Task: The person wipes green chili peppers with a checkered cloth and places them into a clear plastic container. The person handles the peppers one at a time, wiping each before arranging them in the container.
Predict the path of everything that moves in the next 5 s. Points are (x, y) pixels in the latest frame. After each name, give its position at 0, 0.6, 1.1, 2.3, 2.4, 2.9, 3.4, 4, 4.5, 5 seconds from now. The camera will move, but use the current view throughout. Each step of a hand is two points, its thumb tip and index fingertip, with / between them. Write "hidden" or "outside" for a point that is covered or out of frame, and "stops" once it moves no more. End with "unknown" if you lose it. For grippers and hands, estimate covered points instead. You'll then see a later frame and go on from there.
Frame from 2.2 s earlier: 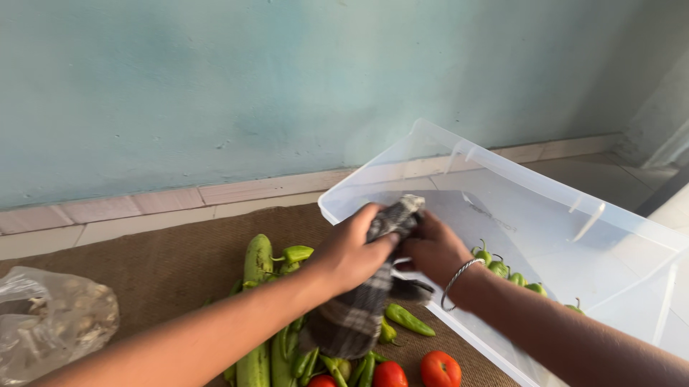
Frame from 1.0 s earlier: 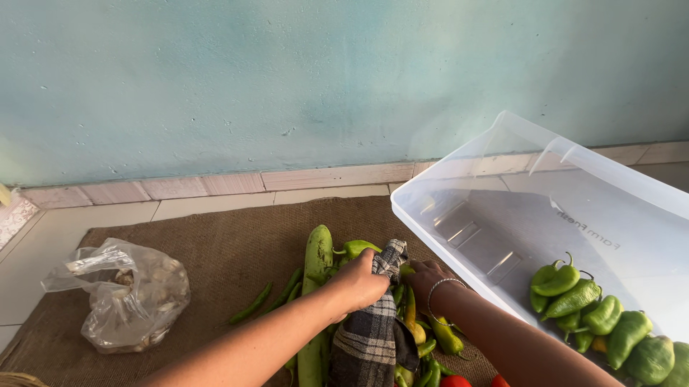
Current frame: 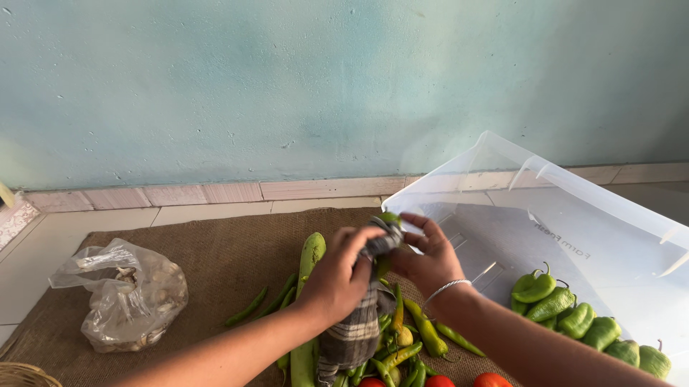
checkered cloth: (355, 317) (369, 306) (377, 309) (378, 301) (382, 307) (387, 314) (413, 327) (550, 346) (580, 375) outside
broad green chili pepper: (386, 242) (401, 257) (409, 252) (416, 255) (417, 255) (438, 263) (448, 226) (625, 249) (665, 311) (646, 373)
left hand: (367, 261)/(380, 234) (383, 267)/(392, 242) (393, 265)/(394, 241) (389, 255)/(396, 227) (400, 266)/(407, 233) (403, 272)/(413, 253) (427, 287)/(436, 281) (591, 285)/(602, 288) (619, 310)/(610, 293) (617, 335)/(619, 327)
right hand: (391, 254)/(401, 218) (404, 252)/(403, 219) (417, 243)/(403, 220) (430, 234)/(410, 220) (432, 230)/(415, 212) (428, 226)/(420, 228) (443, 209)/(441, 214) (612, 228)/(607, 240) (657, 316)/(681, 279) (644, 350)/(648, 348)

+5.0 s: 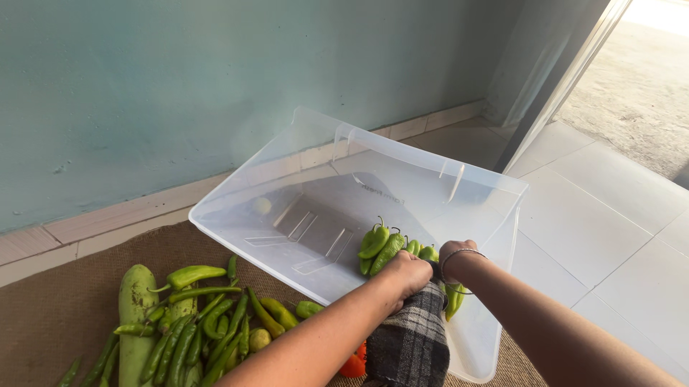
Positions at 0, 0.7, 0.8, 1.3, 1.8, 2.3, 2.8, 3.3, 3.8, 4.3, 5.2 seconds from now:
checkered cloth: (412, 333) (398, 325) (375, 320) (248, 344) (212, 357) (239, 353) (239, 350) (214, 357) (186, 372) (151, 386) outside
yellow-green chili pepper: (279, 313) (279, 313) (279, 313) (279, 313) (279, 313) (279, 313) (264, 310) (247, 308) (229, 284) (198, 314) (221, 289)
left hand: (422, 274)/(426, 265) (397, 259)/(400, 250) (376, 256)/(381, 247) (251, 276)/(257, 249) (207, 294)/(219, 271) (231, 312)/(228, 277) (235, 306)/(228, 269) (210, 308)/(211, 283) (184, 308)/(206, 263) (161, 303)/(188, 271) (218, 326)/(209, 266)
right hand: (451, 275)/(454, 271) (398, 267)/(405, 271) (376, 261)/(382, 269) (278, 263)/(276, 259) (256, 313)/(235, 273) (293, 330)/(294, 320) (285, 331)/(293, 320) (252, 309)/(263, 293) (245, 259)/(237, 272) (212, 309)/(230, 267) (258, 268)/(240, 222)

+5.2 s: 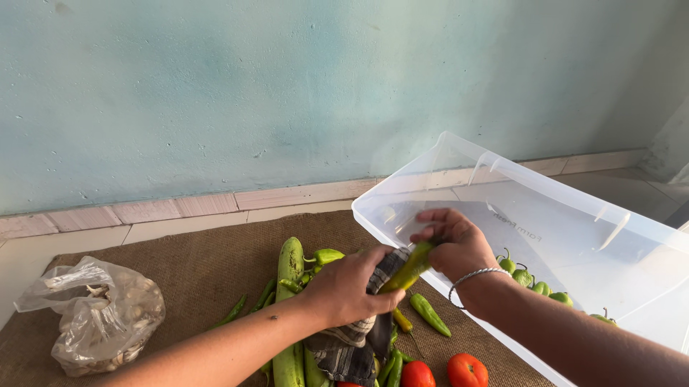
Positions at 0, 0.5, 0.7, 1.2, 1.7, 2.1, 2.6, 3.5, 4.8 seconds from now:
checkered cloth: (355, 333) (353, 339) (348, 327) (436, 328) (531, 337) (544, 349) (549, 346) (470, 308) (367, 331)
yellow-green chili pepper: (408, 269) (422, 253) (434, 249) (512, 227) (570, 284) (577, 298) (585, 314) (568, 302) (568, 302)
left hand: (404, 298)/(393, 249) (411, 299)/(384, 276) (383, 254)/(377, 267) (483, 262)/(481, 257) (568, 260)/(558, 256) (580, 290)/(556, 273) (576, 283)/(554, 269) (479, 234)/(482, 239) (373, 289)/(361, 266)
right hand: (430, 260)/(417, 219) (410, 232)/(434, 224) (426, 222)/(439, 215) (512, 196)/(518, 194) (565, 272)/(555, 256) (571, 307)/(576, 294) (588, 316)/(585, 297) (490, 238)/(485, 227) (424, 324)/(421, 306)

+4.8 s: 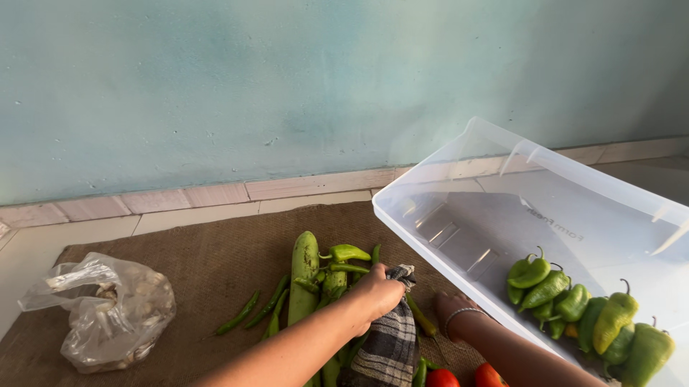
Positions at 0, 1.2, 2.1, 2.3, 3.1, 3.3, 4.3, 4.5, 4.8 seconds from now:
checkered cloth: (388, 339) (386, 324) (359, 316) (371, 306) (446, 315) (456, 319) (524, 344) (534, 348) (571, 344)
tapered green chili pepper: hidden (435, 282) (372, 266) (397, 232) (489, 231) (513, 229) (614, 234) (599, 262) (582, 298)
left hand: (395, 294)/(380, 265) (395, 272)/(376, 251) (353, 238)/(349, 223) (368, 219)/(367, 199) (489, 257)/(477, 202) (512, 264)/(496, 226) (579, 292)/(597, 273) (573, 298)/(591, 280) (599, 290)/(597, 269)
right hand: (447, 326)/(444, 306) (448, 317)/(438, 274) (382, 292)/(383, 256) (385, 255)/(392, 212) (495, 212)/(488, 209) (534, 211)/(514, 210) (649, 216)/(649, 197) (608, 241)/(596, 233) (585, 272)/(582, 266)

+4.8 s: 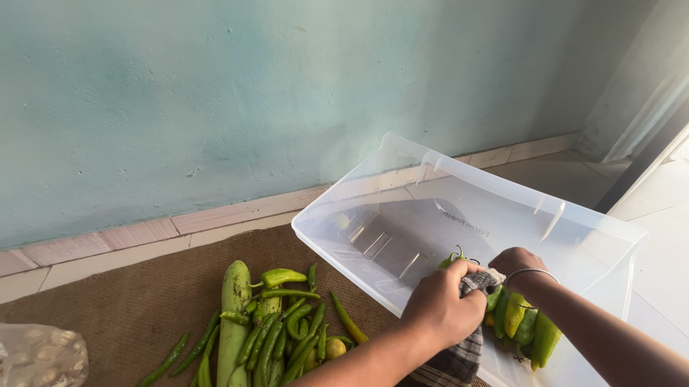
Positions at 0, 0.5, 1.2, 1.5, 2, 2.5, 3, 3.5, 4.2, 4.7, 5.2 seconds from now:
checkered cloth: (461, 344) (459, 341) (357, 319) (287, 335) (257, 365) (255, 357) (254, 350) (256, 347) (266, 343) (268, 360) (299, 338)
curved green chili pepper: (281, 276) (281, 276) (281, 276) (281, 276) (281, 276) (274, 272) (265, 266) (269, 238) (294, 236) (307, 227) (321, 241)
left hand: (476, 291)/(478, 272) (474, 291)/(473, 275) (360, 238)/(362, 244) (287, 251)/(287, 250) (229, 298)/(219, 273) (235, 293)/(222, 280) (223, 285)/(215, 272) (238, 279)/(235, 252) (284, 268)/(250, 216) (278, 266)/(278, 303) (308, 294)/(290, 248)
right hand: (493, 272)/(492, 267) (496, 291)/(497, 275) (390, 240)/(382, 248) (323, 260)/(330, 283) (291, 296)/(285, 283) (267, 301)/(247, 279) (253, 279)/(263, 255) (261, 233)/(261, 216) (273, 208)/(279, 213) (292, 194)/(298, 193) (314, 216)/(308, 214)

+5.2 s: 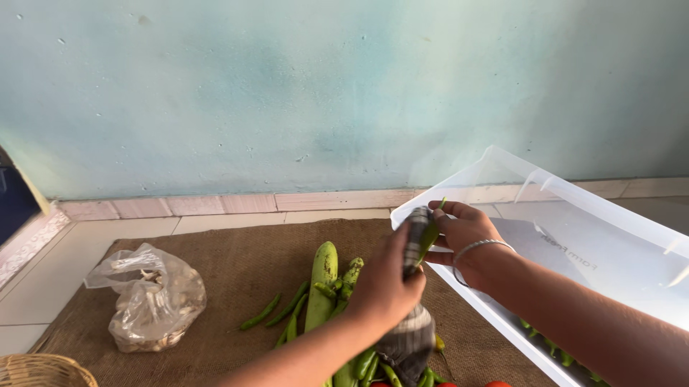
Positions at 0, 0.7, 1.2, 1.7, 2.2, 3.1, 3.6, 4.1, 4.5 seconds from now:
checkered cloth: (409, 317) (413, 317) (426, 321) (499, 322) (578, 351) (576, 352) (575, 353) (526, 323) (421, 318)
curved green chili pepper: (428, 235) (434, 238) (475, 233) (552, 225) (610, 279) (600, 318) (599, 331) (596, 324) (593, 315)
left hand: (423, 279)/(407, 235) (453, 260)/(427, 214) (485, 264)/(463, 237) (544, 242)/(520, 237) (605, 291)/(589, 283) (594, 297)/(575, 291) (594, 298)/(569, 289) (528, 241)/(551, 265) (438, 250)/(451, 242)
right hand: (436, 209)/(426, 208) (447, 206)/(439, 214) (477, 213)/(478, 210) (549, 223)/(550, 206) (610, 272)/(597, 261) (611, 307)/(581, 299) (616, 329)/(575, 301) (560, 250)/(537, 259) (469, 237)/(447, 252)

